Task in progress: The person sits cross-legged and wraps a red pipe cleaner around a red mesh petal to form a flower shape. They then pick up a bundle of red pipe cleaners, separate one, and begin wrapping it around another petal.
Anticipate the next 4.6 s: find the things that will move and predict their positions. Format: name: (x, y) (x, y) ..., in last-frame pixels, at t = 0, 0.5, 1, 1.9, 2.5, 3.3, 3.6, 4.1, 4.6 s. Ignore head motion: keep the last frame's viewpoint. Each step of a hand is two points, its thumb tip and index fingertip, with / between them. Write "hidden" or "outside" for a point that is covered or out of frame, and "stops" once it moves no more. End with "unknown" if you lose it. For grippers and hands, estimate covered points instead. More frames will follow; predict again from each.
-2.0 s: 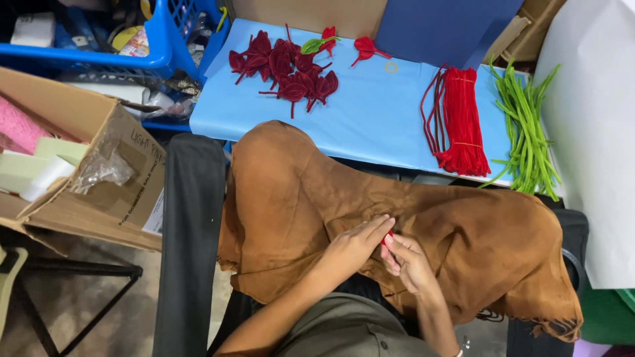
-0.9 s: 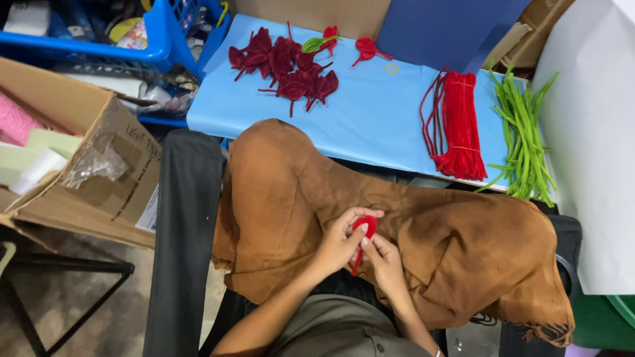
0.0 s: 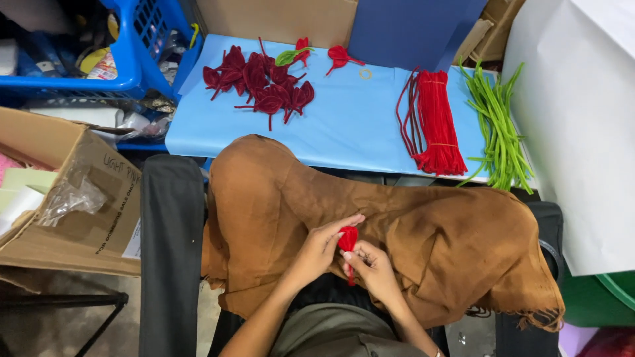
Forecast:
red pipe cleaner petal: (348, 242) (353, 76) (316, 61) stops
left hand: (339, 232)/(359, 215) outside unknown
right hand: (346, 253)/(345, 260) (359, 100)/(364, 109) (457, 110)/(456, 115) (435, 122)/(440, 122) (428, 118)/(435, 119) (432, 125)/(437, 127) (433, 125)/(440, 129) (436, 126)/(439, 126) (460, 97)/(457, 102)

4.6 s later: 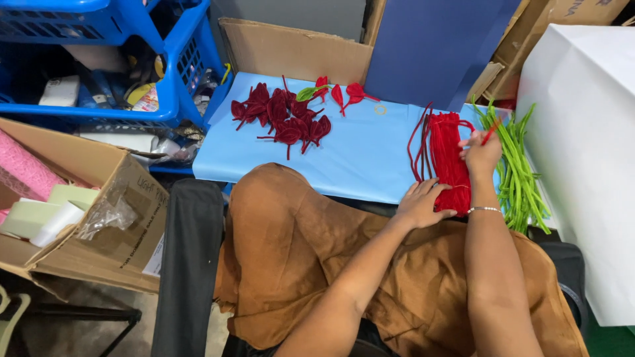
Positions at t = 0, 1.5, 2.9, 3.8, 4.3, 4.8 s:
red pipe cleaner: (486, 137) (474, 103) (506, 103) (499, 91) (502, 89) (464, 89)
red pipe cleaner: hidden (474, 109) (505, 107) (505, 93) (509, 92) (475, 90)
red pipe cleaner: hidden (461, 129) (445, 175) (445, 206) (431, 215) (375, 145)
left hand: (457, 211)/(451, 186) (385, 162)/(409, 159) (388, 222)/(394, 225) (427, 246)/(434, 236) (412, 257)/(425, 241) (347, 190)/(350, 176)
right hand: (479, 132)/(476, 136) (455, 132)/(451, 127) (496, 114)/(487, 121) (485, 117)/(477, 119) (484, 120)/(478, 120) (462, 124)/(455, 112)

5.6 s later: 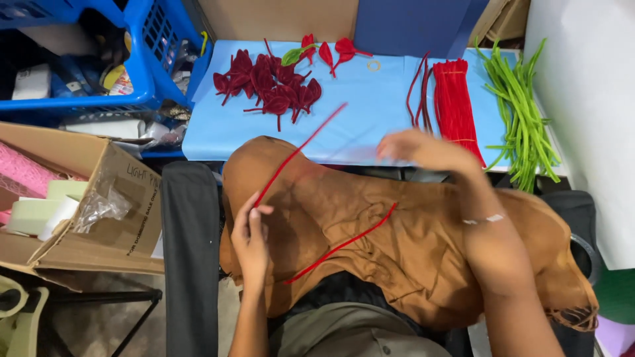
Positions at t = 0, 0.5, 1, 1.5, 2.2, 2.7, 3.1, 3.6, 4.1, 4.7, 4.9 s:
red pipe cleaner: (439, 64) (423, 84) (350, 168) (314, 172) (386, 168) (390, 169) (390, 167) (392, 170) (383, 181) (381, 185) (382, 186)
red pipe cleaner: (297, 152) (360, 243) (364, 248) stops
left hand: (254, 211)/(258, 192) (314, 256)/(316, 254) (336, 152)/(347, 137) (264, 128)/(272, 110) (384, 147)/(393, 140) (386, 154)/(390, 145) (381, 153)/(383, 146) (385, 158)/(386, 152) (378, 155)/(390, 144) (378, 158)/(391, 150) (380, 158)/(393, 152)
right hand: (390, 154)/(376, 156) (444, 105)/(437, 112) (369, 181)/(363, 186) (365, 212)/(348, 213) (380, 172)/(376, 177) (386, 161)/(385, 159) (395, 155)/(397, 150) (389, 158)/(390, 151) (380, 169)/(377, 166) (378, 172)/(374, 172) (380, 172)/(375, 171)

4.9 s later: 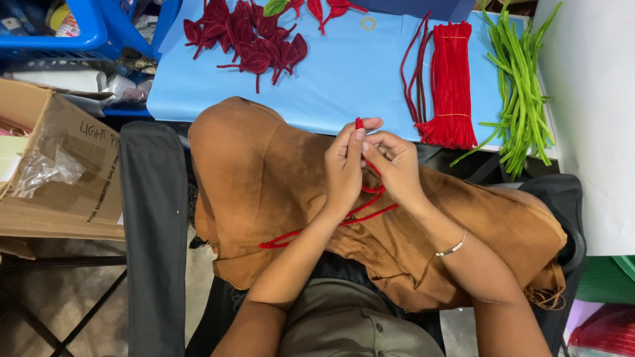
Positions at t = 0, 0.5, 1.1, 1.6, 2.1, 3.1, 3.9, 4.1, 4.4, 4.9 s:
red pipe cleaner: (363, 159) (305, 142) (314, 149) (327, 161) (341, 171) (329, 161) (317, 158) (315, 149) (328, 152) (331, 162)
left hand: (362, 127)/(378, 121) (269, 103)/(280, 101) (286, 105)/(300, 111) (313, 115)/(329, 125) (343, 129)/(359, 139) (315, 115)/(329, 120) (291, 109)/(299, 117) (290, 106)/(297, 110) (308, 107)/(321, 104) (331, 137)/(341, 123)
right hand: (362, 143)/(357, 142) (339, 169)/(329, 177) (333, 177)/(339, 182) (341, 178)/(326, 172) (338, 198)/(334, 196) (336, 196)/(335, 193) (333, 192)/(335, 200) (335, 185)/(333, 196) (358, 163)/(341, 157) (340, 187)/(328, 184)

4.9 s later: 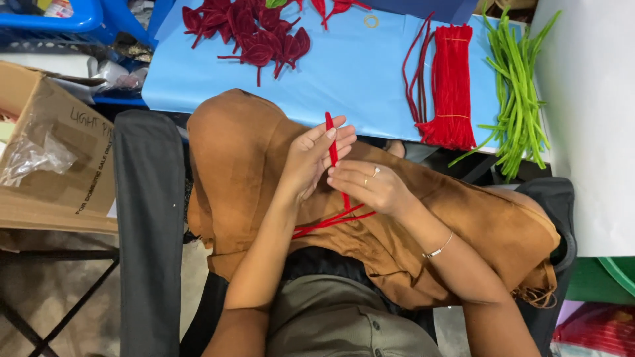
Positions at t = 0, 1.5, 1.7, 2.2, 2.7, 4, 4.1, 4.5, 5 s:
red pipe cleaner: (334, 159) (350, 131) (350, 147) (347, 153) (346, 141) (350, 141) (356, 138) (347, 139) (292, 129)
left hand: (335, 133)/(344, 120) (350, 137)/(356, 126) (348, 151)/(351, 123) (350, 154)/(350, 138) (352, 139)/(353, 117) (356, 144)/(352, 121) (358, 144)/(363, 131) (353, 146)/(365, 133) (303, 137)/(302, 116)
right hand: (344, 184)/(332, 181) (354, 152)/(358, 136) (359, 153)/(354, 144) (361, 150)/(360, 155) (351, 156)/(346, 160) (350, 158)/(347, 165) (351, 157)/(349, 163) (346, 160)/(343, 169) (330, 233)/(336, 222)

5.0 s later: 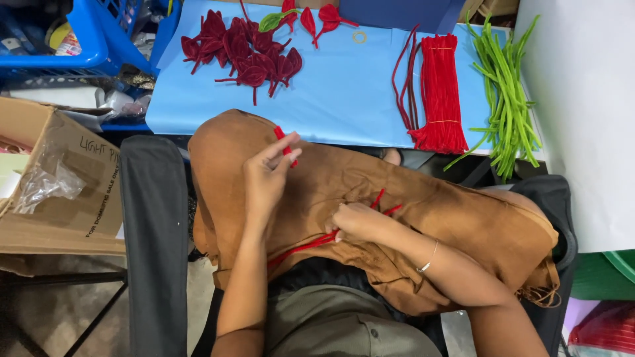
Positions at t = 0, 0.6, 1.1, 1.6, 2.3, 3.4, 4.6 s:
red pipe cleaner: (285, 146) (218, 143) (305, 152) (251, 123) (202, 109) (282, 143) (331, 147)
red pipe cleaner: (329, 236) (342, 191) (338, 185) (305, 172) (265, 144) (314, 225) (313, 240)
left hand: (296, 153)/(294, 133) (232, 148)/(228, 128) (312, 153)/(319, 142) (259, 113)/(261, 117) (203, 95)/(204, 91) (287, 135)/(297, 136) (341, 157)/(347, 151)
right hand: (331, 244)/(337, 233) (335, 194)/(339, 199) (344, 191)/(344, 203) (332, 200)/(314, 186) (366, 179)/(356, 173) (353, 302)/(333, 296) (372, 212)/(371, 211)

